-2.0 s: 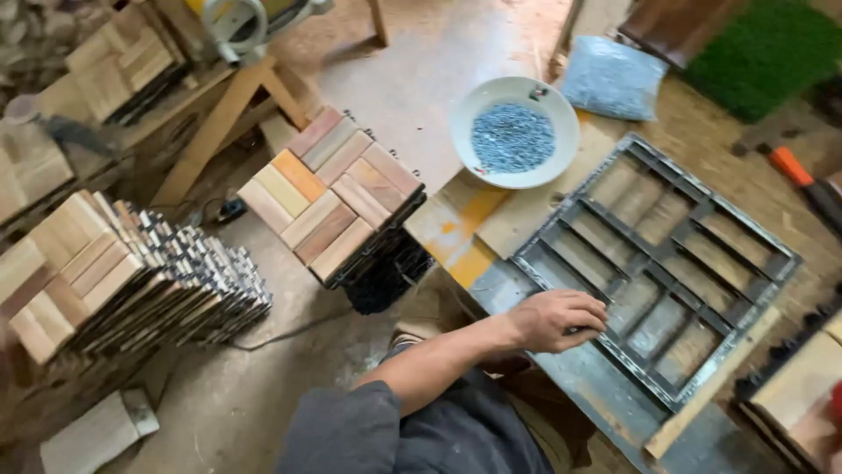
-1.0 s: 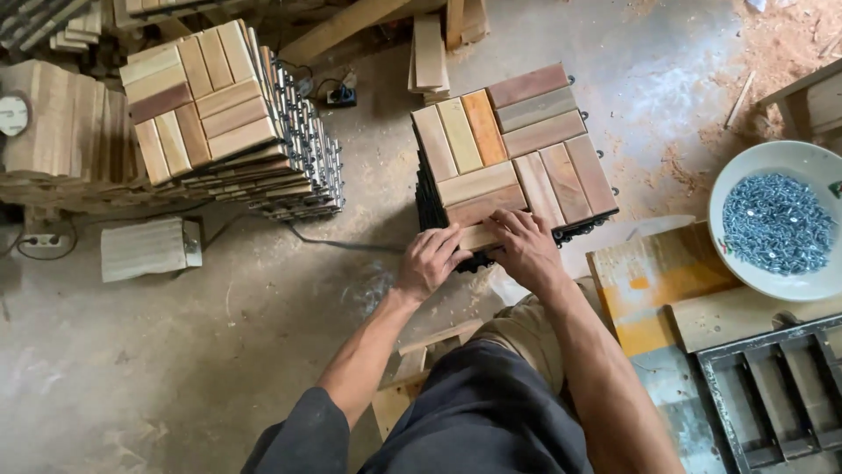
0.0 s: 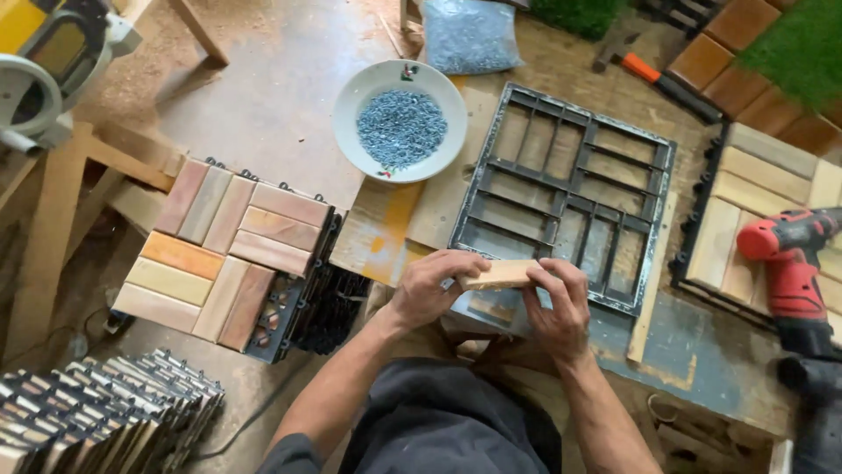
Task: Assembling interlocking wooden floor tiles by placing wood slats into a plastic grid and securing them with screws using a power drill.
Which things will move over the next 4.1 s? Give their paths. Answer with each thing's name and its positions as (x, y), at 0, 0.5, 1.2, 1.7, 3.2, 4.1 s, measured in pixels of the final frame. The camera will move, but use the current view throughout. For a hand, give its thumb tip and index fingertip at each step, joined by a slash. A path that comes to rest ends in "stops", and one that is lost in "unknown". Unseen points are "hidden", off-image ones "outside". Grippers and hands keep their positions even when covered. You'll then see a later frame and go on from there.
light peach wood slat: (500, 274) (530, 250) (537, 253) (492, 233) (497, 248) (507, 241)
dark reddish-brown wood slat: (246, 308) (246, 308) (246, 308) (246, 308) (369, 251) (518, 216)
left hand: (484, 277)/(484, 272) (509, 303)/(522, 295) (462, 247)/(467, 232) (479, 253)/(474, 223) (340, 251)/(329, 230) (498, 260)/(489, 196)
right hand: (522, 279)/(531, 267) (531, 270)/(531, 235) (553, 259)/(552, 236) (501, 260)/(488, 241) (403, 268)/(385, 245) (559, 199)/(594, 165)

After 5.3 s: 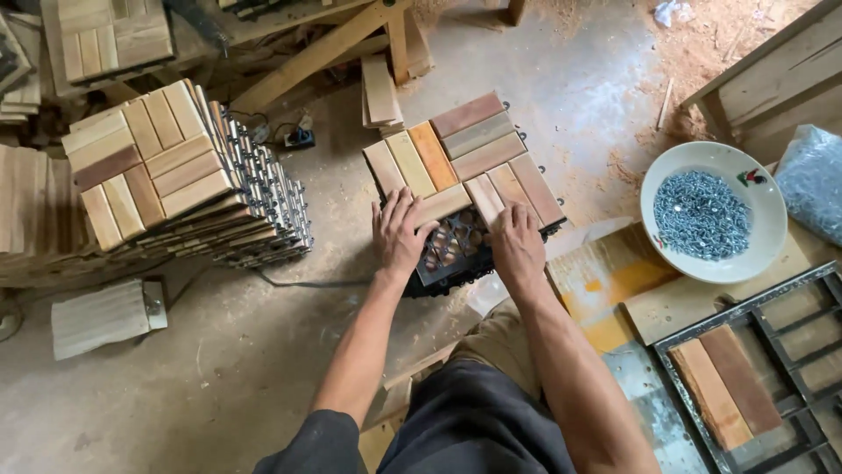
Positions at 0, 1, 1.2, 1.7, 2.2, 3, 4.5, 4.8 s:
pale beige wood slat: (439, 205) (439, 205) (439, 205) (439, 205) (446, 200) (604, 290) (783, 440) (783, 440)
pale pink streaked wood slat: (487, 201) (766, 344) (769, 350) (766, 345) (769, 360) stops
left hand: (439, 223)/(420, 197) (744, 334)/(742, 293) (754, 339)/(756, 303) (714, 354)/(739, 322) (447, 222)/(427, 188) (591, 267)/(595, 252) (727, 439)/(776, 411) (599, 343)/(611, 333)
right hand: (481, 237)/(502, 210) (752, 381)/(797, 371) (767, 388)/(786, 369) (718, 357)/(772, 358) (479, 266)/(503, 226) (614, 323)/(638, 296) (681, 443)/(758, 447) (633, 377)/(674, 353)

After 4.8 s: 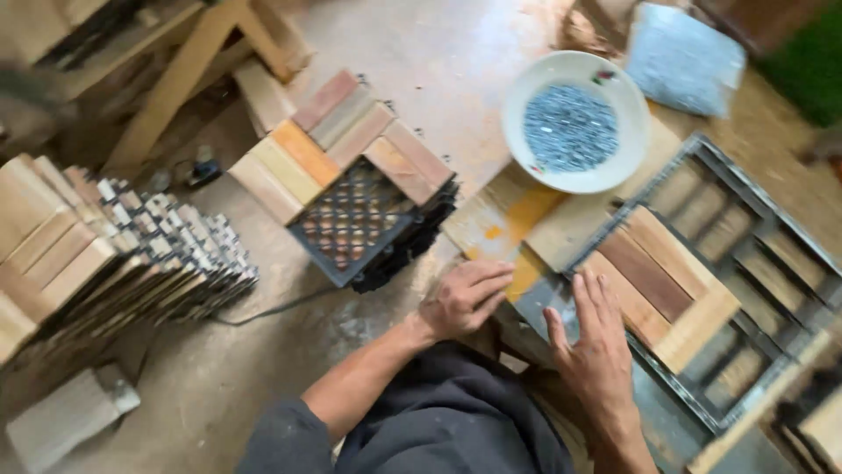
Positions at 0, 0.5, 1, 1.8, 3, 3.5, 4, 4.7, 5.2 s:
pinkish tan wood slat: (399, 171) (392, 161) (394, 189) (722, 354) (713, 343) stops
rosy tan wood slat: (417, 154) (417, 154) (417, 154) (417, 154) (417, 154) (405, 143) (383, 174) (764, 376) (754, 372)
left hand: (504, 293)/(513, 279) (390, 226)/(362, 198) (371, 185)/(325, 157) (745, 328)/(768, 315) (567, 324)/(583, 315) (389, 206)/(354, 176) (372, 185)/(338, 161) (758, 358)/(785, 326) (745, 371)/(769, 340)
right hand: (548, 312)/(577, 277) (394, 205)/(418, 161) (418, 199)/(410, 190) (685, 367)/(730, 367) (648, 308)/(665, 280) (412, 187)/(421, 165) (415, 194)/(410, 174) (700, 397)/(753, 397) (678, 384)/(723, 384)

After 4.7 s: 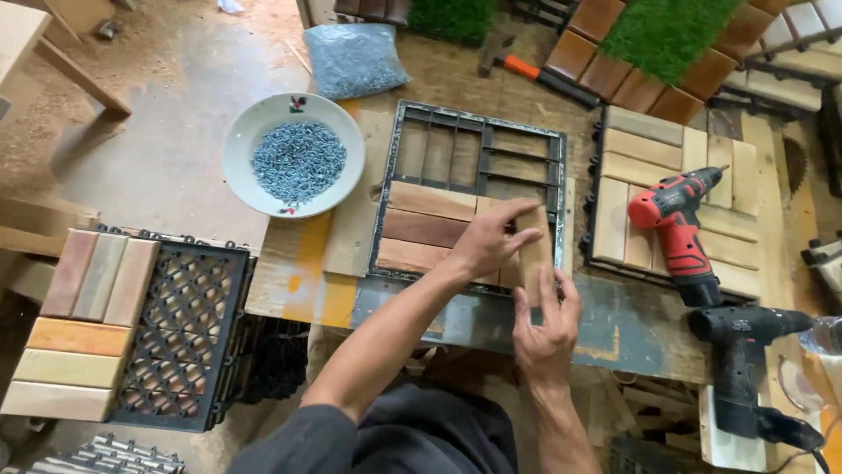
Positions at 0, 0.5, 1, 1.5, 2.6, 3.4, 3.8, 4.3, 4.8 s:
cream wood slat: (57, 402) (57, 402) (57, 402) (57, 402) (132, 420) (237, 339) (499, 209) (520, 189) (515, 187)
black plastic lattice tile base: (133, 332) (133, 332) (133, 332) (133, 332) (176, 334) (161, 346) stops
left hand: (539, 235)/(539, 200) (553, 245)/(553, 212) (543, 257)/(539, 210) (251, 319)/(246, 299) (184, 405)/(101, 403) (231, 329)/(210, 306) (495, 222)/(492, 193) (509, 210)/(505, 176) (463, 293)/(460, 248)
right hand: (521, 292)/(545, 267) (514, 290)/(544, 266) (516, 296)/(543, 262) (305, 326)/(271, 309) (269, 390)/(226, 395) (263, 352)/(248, 335) (512, 227)/(507, 199) (508, 215)/(523, 180) (484, 213)/(526, 177)

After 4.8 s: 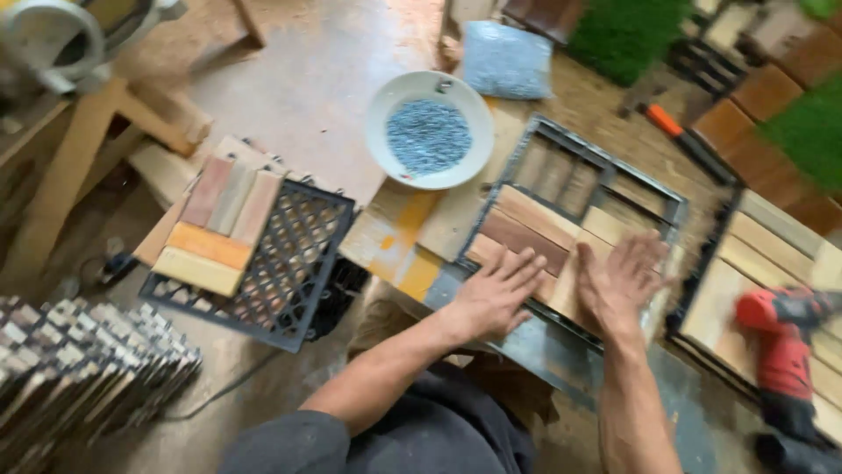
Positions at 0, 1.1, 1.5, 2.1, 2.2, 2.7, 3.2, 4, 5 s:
yellowish wood slat: (197, 271) (201, 277) (382, 262) (640, 217) (640, 216) (633, 209) stops
orange wood slat: (209, 246) (209, 246) (209, 246) (209, 246) (209, 246) (209, 246) (209, 246) (203, 247) (562, 209)
left hand: (531, 316)/(546, 273) (198, 284)/(183, 261) (368, 248)/(349, 227) (620, 210)/(609, 187) (617, 213)/(608, 188) (606, 247)/(619, 194) (582, 277)/(596, 241) (195, 260)/(166, 240) (522, 196)/(513, 179)
right hand: (579, 250)/(636, 231) (234, 295)/(222, 278) (402, 286)/(403, 243) (639, 236)/(657, 215) (642, 231)/(656, 209) (630, 227)/(650, 202) (613, 230)/(637, 218) (241, 296)/(235, 257) (600, 226)/(620, 210)

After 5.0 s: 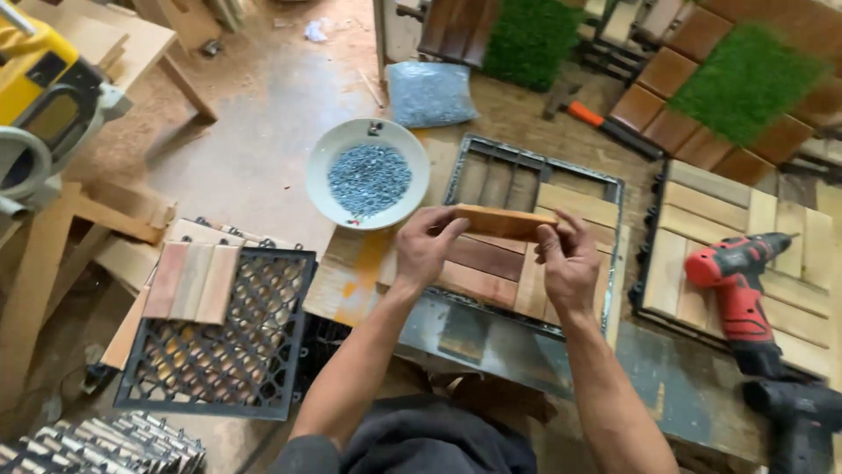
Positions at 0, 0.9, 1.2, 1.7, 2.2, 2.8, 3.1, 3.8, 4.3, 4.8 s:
orange wood slat: (505, 222) (579, 177) (575, 181) (585, 182) stops
light pinkish-beige wood slat: (217, 283) (217, 283) (217, 283) (217, 283) (216, 281) (334, 324) (512, 229) (532, 182) (531, 190) (531, 190)
left hand: (466, 220)/(455, 206) (554, 175)/(550, 163) (569, 194)/(553, 166) (512, 263)/(513, 241) (228, 310)/(194, 311) (306, 322)/(314, 326) (480, 247)/(467, 218) (543, 205)/(531, 190) (452, 259)/(454, 234) (209, 307)/(173, 303)
right hand: (544, 230)/(558, 211) (584, 194)/(598, 181) (575, 193)/(598, 184) (537, 226)/(554, 212) (274, 327)/(254, 308) (359, 331)/(334, 313) (502, 253)/(518, 237) (502, 239)/(530, 205) (511, 229)/(524, 210) (263, 333)/(230, 312)

